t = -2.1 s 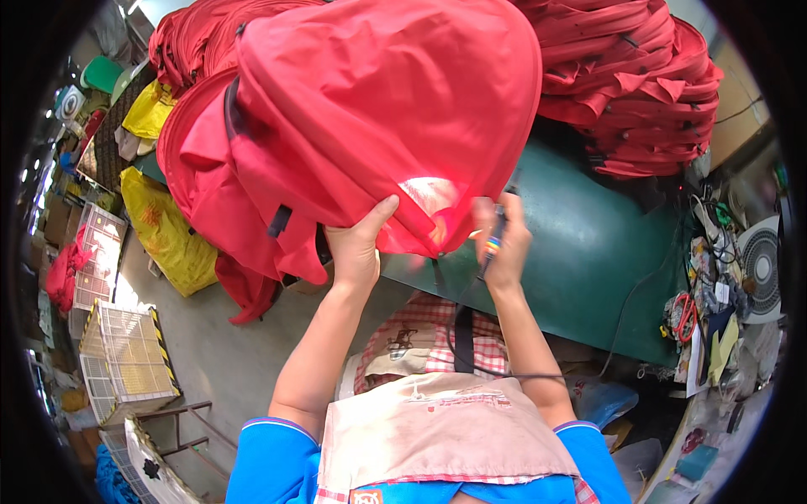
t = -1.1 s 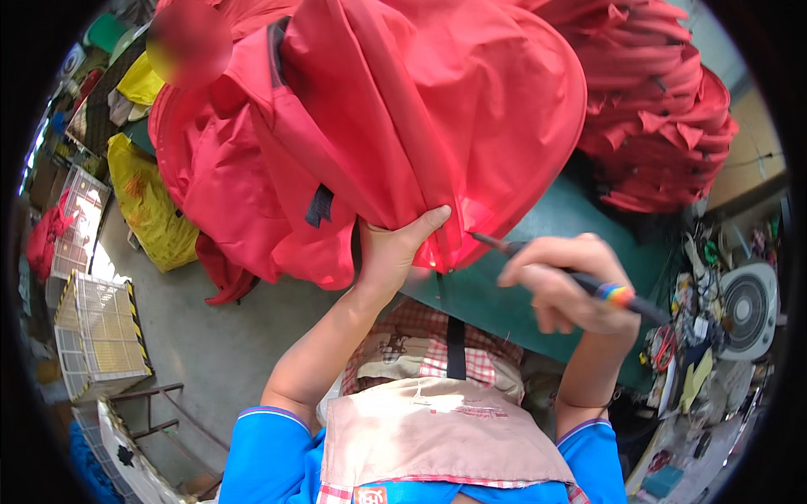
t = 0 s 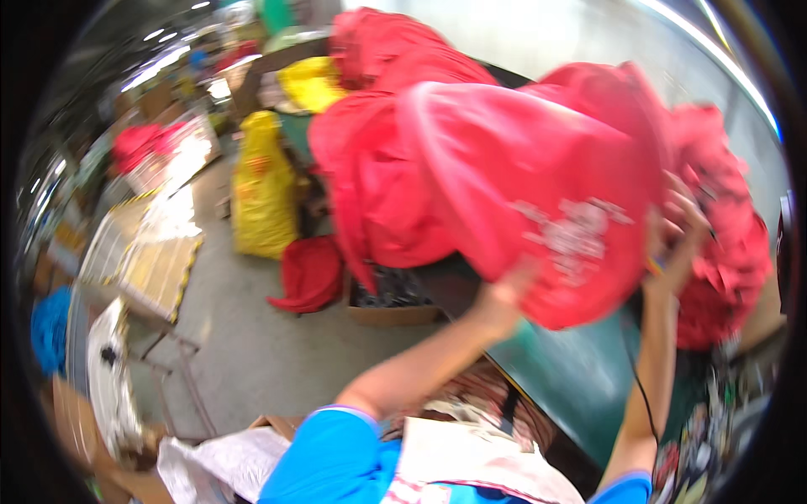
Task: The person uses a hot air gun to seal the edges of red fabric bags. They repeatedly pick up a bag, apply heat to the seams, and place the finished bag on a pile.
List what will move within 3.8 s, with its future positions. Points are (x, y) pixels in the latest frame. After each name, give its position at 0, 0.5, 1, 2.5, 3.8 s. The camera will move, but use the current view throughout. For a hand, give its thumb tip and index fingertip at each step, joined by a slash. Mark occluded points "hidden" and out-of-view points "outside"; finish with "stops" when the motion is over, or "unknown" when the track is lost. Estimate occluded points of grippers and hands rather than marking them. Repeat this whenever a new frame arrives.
black soldering iron with rainbow band: (666, 246) (619, 253) (576, 391) (565, 376) (588, 230)
red fabric bag with bear print: (549, 189) (541, 207) (556, 219) (580, 222) (586, 170)
left hand: (529, 260)/(545, 252) (538, 313)/(537, 280) (543, 304)/(537, 278) (556, 278)/(555, 269) (541, 196)/(540, 187)
right hand: (654, 209)/(673, 194) (602, 242)/(611, 238) (560, 368)/(566, 345) (558, 352)/(555, 338) (583, 215)/(590, 207)

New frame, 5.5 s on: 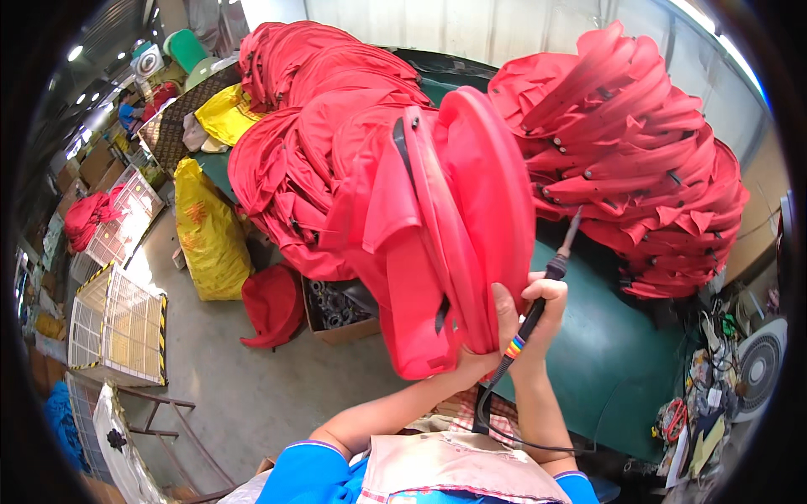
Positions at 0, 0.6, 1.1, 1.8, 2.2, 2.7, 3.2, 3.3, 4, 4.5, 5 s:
black soldering iron with rainbow band: (537, 306) (537, 238) (531, 379) (578, 328) (516, 324) (534, 382) (533, 349) (563, 333) (638, 133) (539, 215) (548, 372)
red fabric bag with bear print: (444, 233) (451, 202) (439, 212) (429, 217) (444, 219) (463, 220) (461, 231) (459, 233) (446, 222) (434, 205) (460, 215)
left hand: (509, 342)/(494, 319) (485, 303)/(479, 275) (484, 298)/(474, 275) (478, 312)/(473, 290) (443, 307)/(422, 275) (471, 284)/(446, 253) (483, 289)/(465, 266) (480, 292)/(462, 268) (352, 309)/(327, 282) (443, 296)/(449, 268) (486, 297)/(477, 272)
right hand: (500, 287)/(531, 295) (522, 220)/(545, 225) (517, 352)/(507, 338) (557, 314)/(554, 308) (488, 306)/(514, 296) (521, 359)/(518, 340) (503, 325)/(491, 325) (538, 313)/(520, 323) (578, 89)/(621, 76) (512, 203)/(532, 183) (529, 346)/(531, 324)

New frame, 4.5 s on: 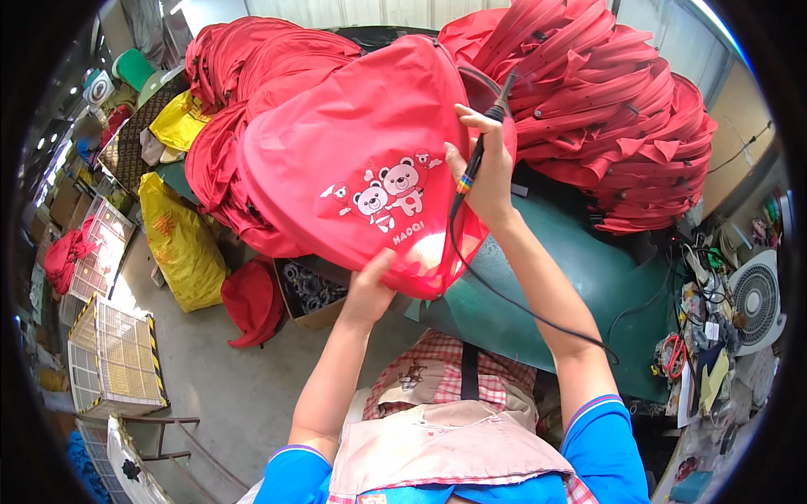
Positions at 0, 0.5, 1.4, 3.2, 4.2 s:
black soldering iron with rainbow band: (478, 154) (516, 311) (478, 224) (471, 162) (667, 194)
red fabric bag with bear print: (372, 164) (402, 171) (401, 171) (338, 98) (558, 13)
left hand: (396, 252)/(400, 225) (442, 247)/(430, 225) (433, 265)/(422, 245) (337, 127)/(328, 116) (351, 159)/(332, 138)
right hand: (449, 147)/(464, 123) (490, 286)/(487, 263) (451, 221)/(468, 211) (456, 146)/(455, 134) (681, 215)/(675, 195)

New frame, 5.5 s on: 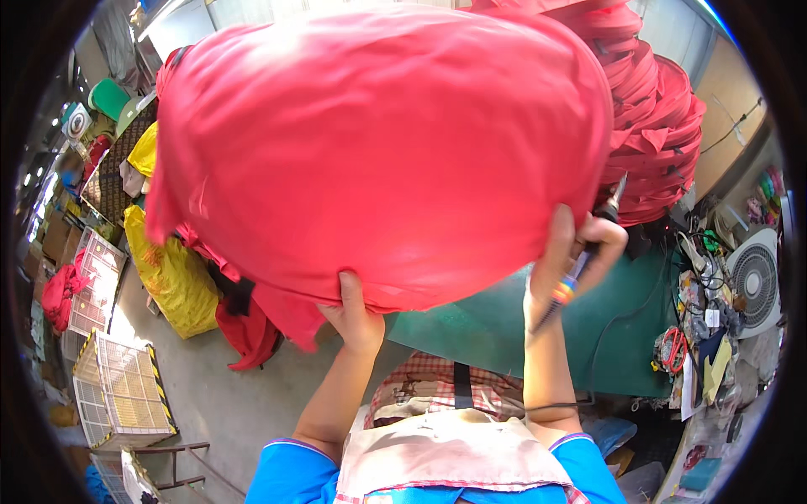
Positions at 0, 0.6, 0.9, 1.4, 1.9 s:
black soldering iron with rainbow band: (585, 255) (544, 271) (497, 349) (499, 327) (494, 320)
red fabric bag with curved rim: (378, 157) (361, 193) (365, 195) (364, 198) (358, 193)
left hand: (348, 272)/(333, 245) (425, 279)/(415, 256) (429, 276)/(415, 250) (428, 275)/(419, 263) (425, 274)/(413, 260)
right hand: (550, 204)/(579, 229) (523, 250)/(517, 231) (466, 330)/(458, 322) (463, 306)/(452, 312) (461, 297)/(447, 308)

